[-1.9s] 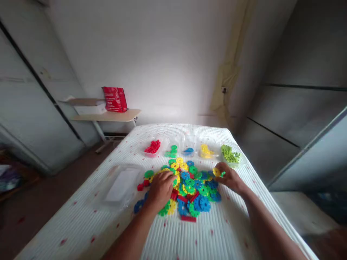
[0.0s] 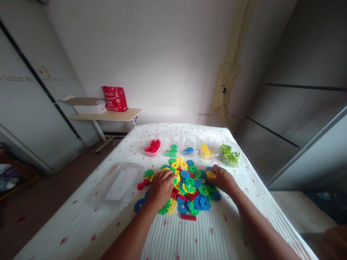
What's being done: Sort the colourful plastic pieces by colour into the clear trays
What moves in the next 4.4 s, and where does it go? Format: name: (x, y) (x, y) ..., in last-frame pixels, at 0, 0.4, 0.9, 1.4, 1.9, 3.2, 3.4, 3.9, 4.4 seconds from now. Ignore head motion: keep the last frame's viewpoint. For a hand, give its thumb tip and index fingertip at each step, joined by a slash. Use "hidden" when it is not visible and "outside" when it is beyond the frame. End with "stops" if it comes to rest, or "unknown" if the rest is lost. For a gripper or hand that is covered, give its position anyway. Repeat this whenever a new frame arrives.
small yellow gear discs: (210, 175) (210, 174) hidden hidden hidden (210, 175) (211, 174) (214, 146) hidden
right hand: (210, 177)/(212, 173) (209, 175)/(211, 174) (204, 182)/(204, 186) (200, 184)/(192, 181) (200, 188)/(196, 179) (210, 177)/(209, 172) (211, 176)/(210, 172) (213, 148)/(215, 144) (206, 166)/(206, 169)

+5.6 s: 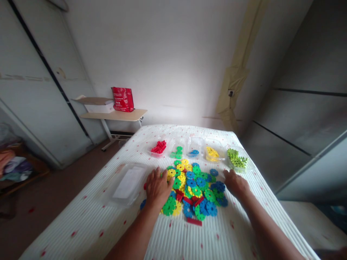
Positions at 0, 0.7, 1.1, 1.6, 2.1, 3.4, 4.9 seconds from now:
green gear disc: hidden hidden (223, 186) (218, 192) (216, 189) (210, 193) hidden
right hand: (228, 177)/(225, 176) (226, 194)/(219, 193) (225, 188)/(217, 183) (220, 196)/(213, 186) (223, 195)/(216, 189) (212, 202)/(210, 194) (208, 185)/(202, 178)

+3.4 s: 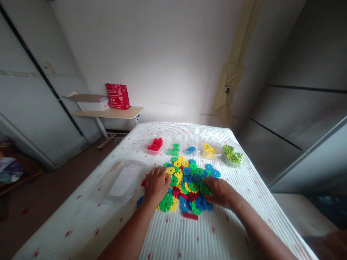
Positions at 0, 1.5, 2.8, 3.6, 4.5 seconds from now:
left hand: (169, 175)/(167, 170) (169, 176)/(168, 170) (161, 181)/(166, 170) stops
right hand: (208, 197)/(206, 190) (204, 181)/(198, 174) (209, 169)/(208, 170) (206, 171)/(204, 172) (206, 171)/(205, 172)

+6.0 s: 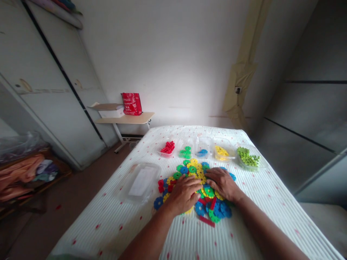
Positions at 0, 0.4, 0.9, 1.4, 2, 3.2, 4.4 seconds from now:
small red plastic piece: hidden hidden hidden hidden hidden (182, 177) (170, 142)
left hand: (199, 195)/(206, 189) (196, 189)/(202, 186) (197, 192)/(205, 189) (179, 201)/(177, 186) (182, 214)/(178, 186) (177, 182)/(182, 180) (169, 145)/(169, 142)
right hand: (208, 181)/(204, 176) (204, 185)/(200, 171) (204, 186)/(200, 171) (207, 188)/(202, 175) (206, 188)/(202, 176) (215, 177)/(211, 174) (214, 177)/(211, 176)

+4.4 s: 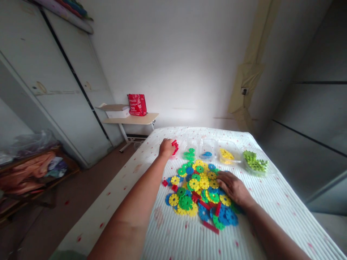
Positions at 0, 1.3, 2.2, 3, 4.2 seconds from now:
small red plastic piece: hidden (198, 170) (197, 170) (172, 145) hidden
left hand: (173, 147)/(173, 144) (175, 190)/(184, 183) (174, 192)/(182, 181) (174, 187)/(179, 179) (176, 188)/(181, 183)
right hand: (218, 181)/(215, 180) (203, 172)/(203, 175) (197, 173)/(199, 168) (167, 152)/(172, 148) (235, 178)/(234, 178)

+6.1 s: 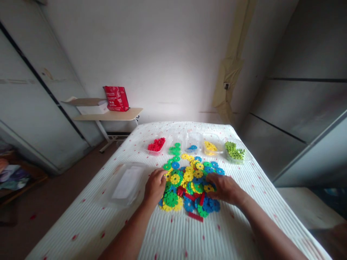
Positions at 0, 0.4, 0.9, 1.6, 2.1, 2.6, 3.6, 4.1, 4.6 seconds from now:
bunch of yellow gear discs: (209, 188) (213, 188) (202, 166) (198, 174) (197, 172) (189, 175) (188, 174) (191, 173) (214, 140)
right hand: (211, 193)/(207, 183) (216, 193)/(208, 181) (202, 170)/(199, 163) (200, 176)/(196, 169) (197, 176)/(192, 166) (190, 181)/(188, 173) (190, 179)/(189, 172) (193, 178)/(192, 172) (212, 143)/(217, 136)

